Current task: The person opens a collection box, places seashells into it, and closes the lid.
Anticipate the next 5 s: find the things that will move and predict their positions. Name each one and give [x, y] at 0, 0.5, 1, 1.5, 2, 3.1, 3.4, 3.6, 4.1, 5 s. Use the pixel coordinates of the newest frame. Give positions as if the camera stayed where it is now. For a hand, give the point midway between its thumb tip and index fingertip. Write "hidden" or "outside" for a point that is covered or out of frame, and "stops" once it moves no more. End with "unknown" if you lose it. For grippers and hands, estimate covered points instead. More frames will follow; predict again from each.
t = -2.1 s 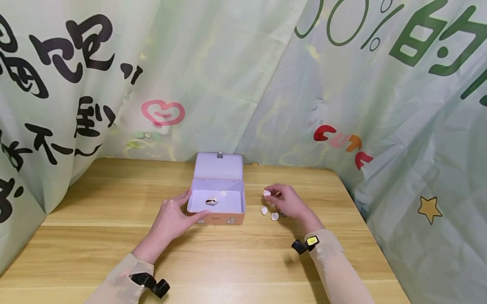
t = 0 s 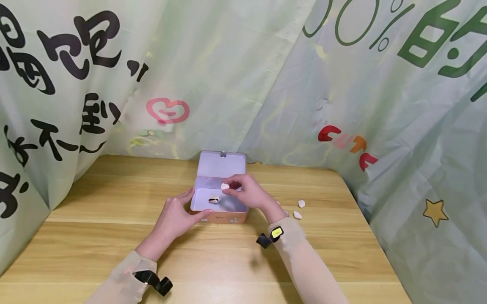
white seashell: [224, 187] [223, 188] [228, 199] stops
small pale seashell: [277, 204] [277, 204] [277, 204] [277, 204] [277, 204] [278, 204] [276, 199] [275, 196] [268, 190] [245, 184]
right hand: [226, 189] [224, 191] [227, 187] [248, 185] [272, 193] [280, 206] [279, 200] [277, 197] [269, 189] [245, 186]

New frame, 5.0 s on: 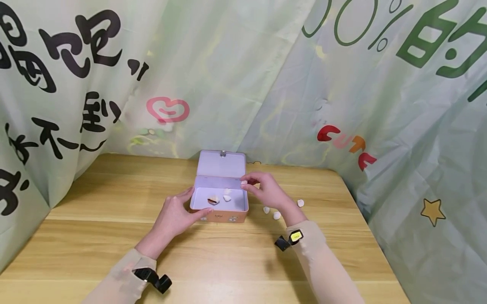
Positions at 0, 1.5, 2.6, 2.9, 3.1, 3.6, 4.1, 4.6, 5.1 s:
small pale seashell: [244, 183] [218, 185] [214, 197] stops
right hand: [244, 185] [218, 189] [228, 187] [243, 186] [254, 187] [279, 197] [270, 211] [268, 211] [269, 203]

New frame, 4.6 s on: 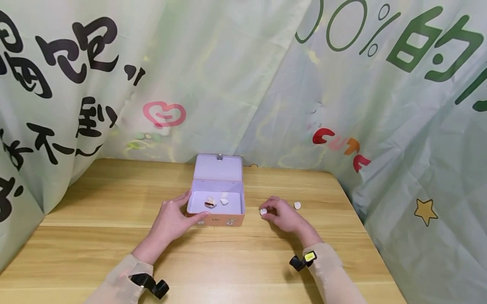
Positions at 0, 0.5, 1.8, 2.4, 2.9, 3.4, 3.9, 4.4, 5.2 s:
white seashell: [263, 211] [264, 204] [256, 189] [246, 186] [237, 185] [228, 188] [223, 190] [219, 189] [216, 190]
right hand: [265, 213] [266, 206] [256, 190] [246, 189] [237, 189] [228, 191] [224, 192] [220, 192] [217, 193]

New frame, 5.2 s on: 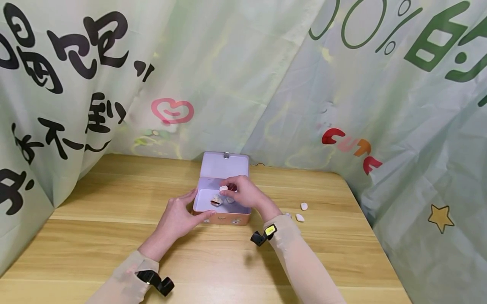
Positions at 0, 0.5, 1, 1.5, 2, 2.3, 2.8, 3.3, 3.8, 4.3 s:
round white seashell: [280, 219] [280, 219] [280, 219] [280, 219] [280, 219] [280, 219] [281, 219] [280, 216] [278, 205] [270, 197]
right hand: [224, 191] [227, 190] [243, 189] [263, 192] [278, 204] [282, 212] [281, 220] [282, 218] [280, 207] [272, 198]

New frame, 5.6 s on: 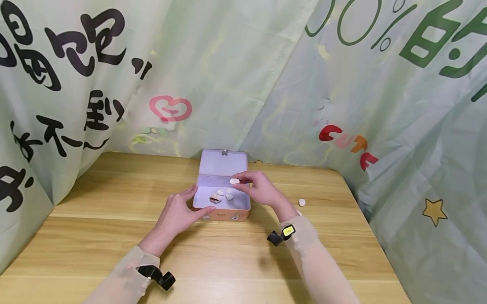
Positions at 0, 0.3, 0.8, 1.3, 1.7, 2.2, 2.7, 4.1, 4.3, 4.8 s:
round white seashell: [234, 181] [227, 182] [221, 187] [227, 195] stops
small gray seashell: [286, 212] [286, 212] [286, 212] [286, 212] [286, 212] [286, 212] [286, 212] [286, 212] [287, 209] [286, 200]
right hand: [235, 184] [228, 185] [223, 190] [224, 190] [231, 187] [250, 188] [273, 192] [289, 213] [290, 210] [288, 200]

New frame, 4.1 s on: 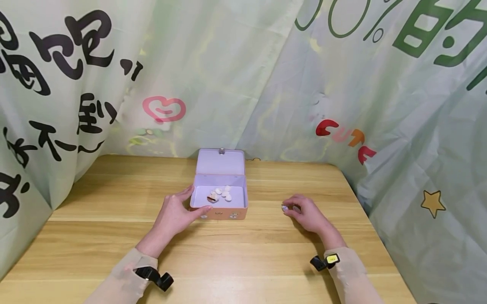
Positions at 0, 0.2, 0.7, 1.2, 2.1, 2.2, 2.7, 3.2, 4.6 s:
small gray seashell: [285, 209] [285, 206] [283, 197] [273, 186] [237, 178] [233, 179] [221, 185] [218, 201] [218, 201]
right hand: [287, 209] [288, 207] [286, 197] [274, 186] [239, 180] [235, 181] [224, 187] [222, 188] [289, 184]

